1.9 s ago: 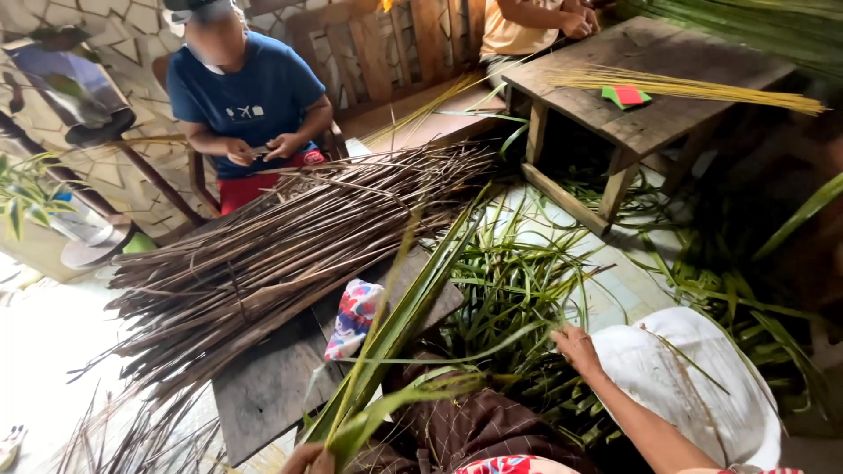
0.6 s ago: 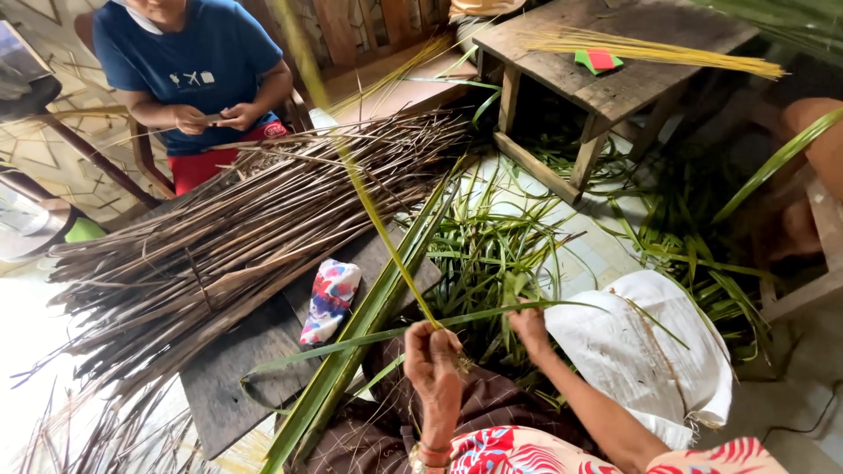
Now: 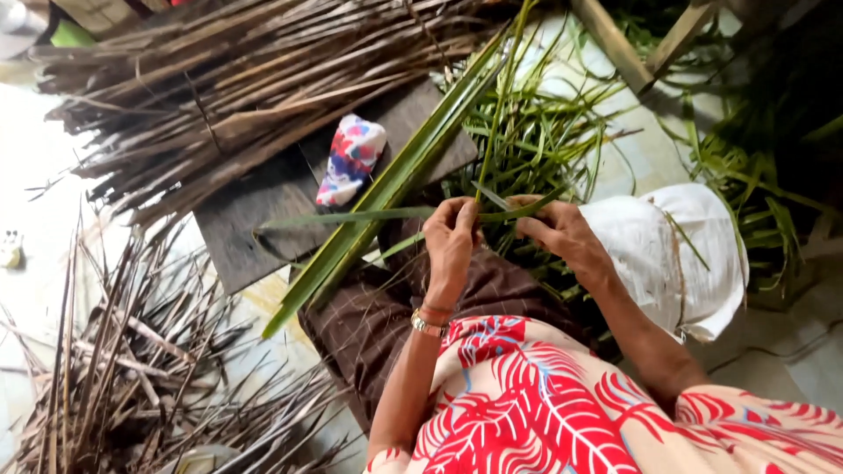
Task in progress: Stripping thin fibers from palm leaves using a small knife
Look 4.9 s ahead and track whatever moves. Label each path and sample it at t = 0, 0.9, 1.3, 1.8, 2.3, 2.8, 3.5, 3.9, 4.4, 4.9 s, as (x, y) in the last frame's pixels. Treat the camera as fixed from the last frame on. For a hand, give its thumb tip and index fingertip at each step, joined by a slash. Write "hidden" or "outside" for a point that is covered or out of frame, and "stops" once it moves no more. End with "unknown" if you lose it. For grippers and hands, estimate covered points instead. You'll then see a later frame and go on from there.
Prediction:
small knife with purple handle: (514, 212) (488, 217) (479, 219) (513, 208) (536, 173) (575, 141) (555, 199) (475, 242) (485, 248) (509, 217)
green palm leaflet with thin midrib: (501, 99) (499, 120) (490, 128) (502, 147) (505, 180) (493, 201) (470, 162) (491, 165) (490, 155) (495, 185)
left hand: (468, 206)/(478, 207) (469, 206)/(476, 212) (465, 210)/(471, 217) (476, 230)/(478, 235) (448, 290)/(451, 294) (408, 329)/(408, 333) (440, 247)/(444, 243) (461, 237)/(465, 233) (465, 238)/(466, 237) (461, 273)/(461, 270)
right hand: (525, 219)/(515, 202) (493, 222)/(485, 198) (484, 222)/(478, 204) (504, 179)/(497, 164) (531, 140)/(531, 143) (581, 107)/(578, 103) (558, 210)/(559, 197) (479, 250)/(470, 229) (478, 227)/(472, 212) (504, 181)/(496, 172)

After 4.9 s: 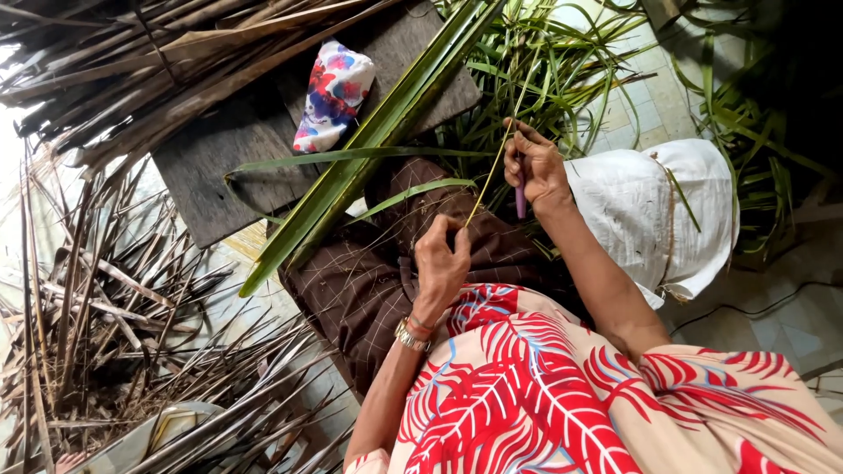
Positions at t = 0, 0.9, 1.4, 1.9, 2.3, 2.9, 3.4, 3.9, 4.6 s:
small knife with purple handle: (518, 171) (548, 124) (522, 140) (490, 213) (505, 194) (535, 161) (526, 162) (547, 139) (633, 103)
green palm leaflet with thin midrib: (507, 134) (487, 167) (473, 135) (507, 129) (501, 137) (496, 167) (487, 172) (486, 176) (414, 164)
left hand: (464, 232)/(464, 229) (393, 308)/(393, 306) (416, 248)/(416, 244) (458, 222)/(462, 221) (450, 237)/(453, 236) (429, 278)/(433, 277) (423, 284)/(428, 284) (408, 301)/(409, 299) (370, 291)/(370, 285)
right hand: (516, 130)/(509, 118) (552, 82)/(544, 78) (520, 134)/(520, 123) (476, 201)/(474, 190) (488, 173)/(489, 164) (522, 128)/(516, 126) (510, 130)/(503, 128) (535, 108)/(526, 107) (637, 65)/(630, 67)

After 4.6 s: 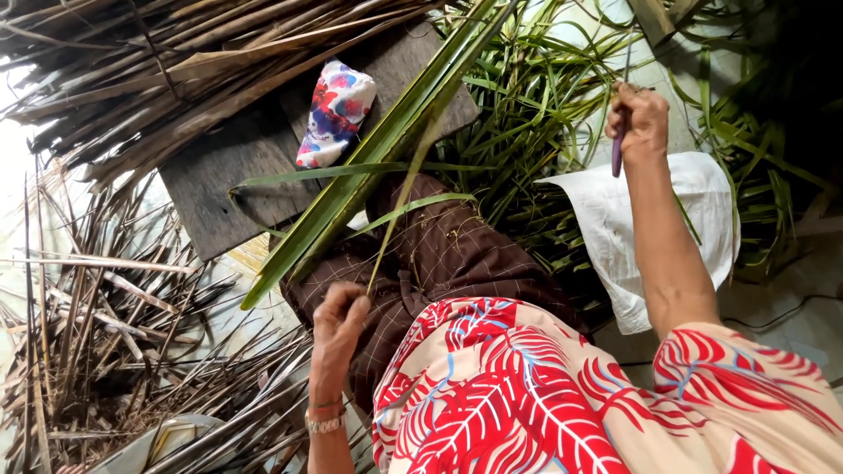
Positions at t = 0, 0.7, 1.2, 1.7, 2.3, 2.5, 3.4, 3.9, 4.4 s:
small knife with purple handle: (622, 116) (489, 216) (478, 218) (519, 177) (548, 183) (499, 225) (525, 202) (520, 199) (482, 227)
green palm leaflet with thin midrib: (411, 178) (408, 312) (421, 295) (448, 256) (442, 255) (450, 255) (439, 265) (449, 269) (446, 265)
left hand: (370, 303)/(370, 297) (450, 213)/(444, 199) (455, 220)/(460, 219) (462, 234)/(467, 237) (446, 237)/(455, 240) (458, 227)/(465, 230) (447, 243)/(452, 247) (452, 253)/(457, 258) (457, 242)/(464, 242)
right hand: (624, 80)/(617, 82) (479, 202)/(465, 190) (467, 216)/(459, 202) (502, 152)/(495, 146) (530, 152)/(525, 147) (482, 215)/(473, 198) (504, 179)/(496, 167) (511, 167)/(499, 161) (479, 226)/(469, 212)

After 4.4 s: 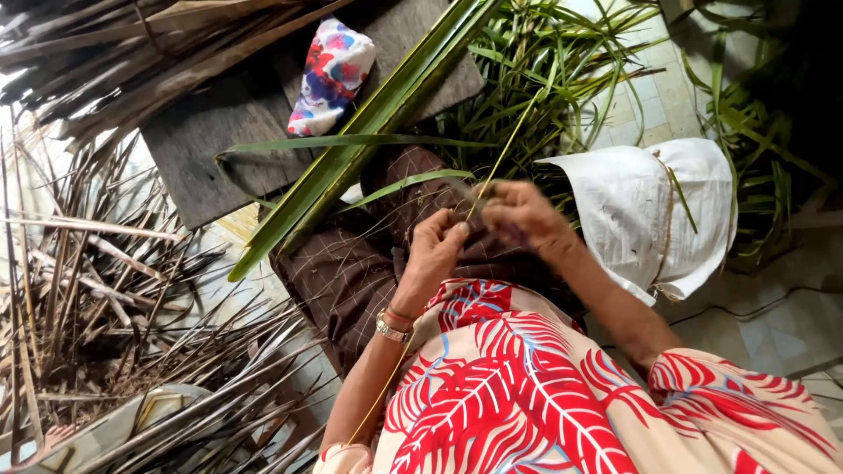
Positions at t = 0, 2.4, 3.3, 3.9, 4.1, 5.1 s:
small knife with purple handle: (490, 213) (579, 162) (571, 189) (542, 179) (538, 184) (485, 170)
green palm leaflet with thin midrib: (450, 250) (201, 301) (204, 258) hidden hidden hidden
green palm leaflet with thin midrib: (393, 126) (393, 126) (393, 126) (393, 126) (394, 111) (464, 66)
left hand: (464, 227)/(471, 228) (102, 285)/(70, 285) (223, 258)/(222, 257) (314, 187)/(306, 187) (316, 186)/(301, 183) (404, 164)/(408, 165)
right hand: (487, 213)/(478, 197) (559, 129)/(555, 134) (556, 170)/(555, 170) (532, 169)/(540, 169) (528, 172)/(536, 174) (489, 180)/(495, 164)

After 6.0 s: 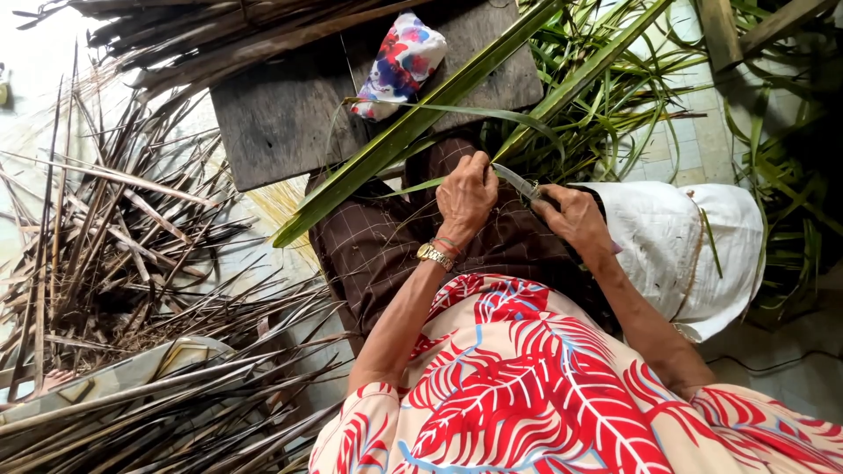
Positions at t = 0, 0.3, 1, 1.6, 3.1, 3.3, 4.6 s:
small knife with purple handle: (535, 192) (537, 193) (535, 187) (532, 176) (597, 196) (565, 196) (680, 86)
green palm leaflet with thin midrib: (580, 79) (577, 72) (577, 57) (560, 55) (589, 140) (630, 120) (598, 48)
left hand: (489, 171)/(484, 170) (487, 172)/(484, 170) (493, 166)/(490, 163) (487, 171)/(483, 157) (489, 179)/(492, 171) (548, 189)/(549, 186) (521, 151)/(526, 151)
right hand: (532, 202)/(537, 190) (536, 201)/(535, 192) (538, 197)/(533, 203) (524, 173)/(524, 158) (597, 169)/(576, 178) (571, 172)/(549, 201) (669, 75)/(686, 81)

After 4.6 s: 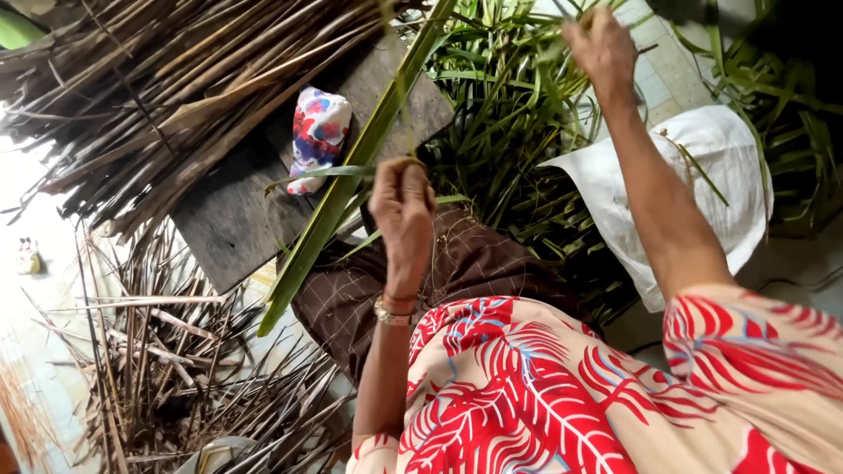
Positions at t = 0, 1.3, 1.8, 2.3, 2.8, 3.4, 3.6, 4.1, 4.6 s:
small knife with purple handle: (582, 29) (484, 185) (530, 156) (552, 126) (555, 87) (455, 206) (452, 206) (484, 190) (503, 162)
green palm leaflet with thin midrib: (399, 79) (482, 113) (483, 173) (459, 189) (334, 246) (471, 134) (468, 132) (471, 130) (472, 166)
left hand: (421, 170)/(424, 169) (452, 226)/(456, 230) (413, 296)/(420, 304) (332, 365)/(336, 365) (322, 323)/(330, 321) (445, 208)/(449, 209) (443, 213)/(446, 211) (444, 231)/(448, 232) (413, 302)/(417, 303)
right hand: (567, 24)/(587, 22) (476, 172)/(477, 162) (522, 115)/(518, 110) (549, 84)/(539, 82) (550, 89)/(547, 74) (462, 215)/(453, 195) (459, 215)/(454, 198) (474, 161)/(462, 151) (498, 122)/(488, 115)

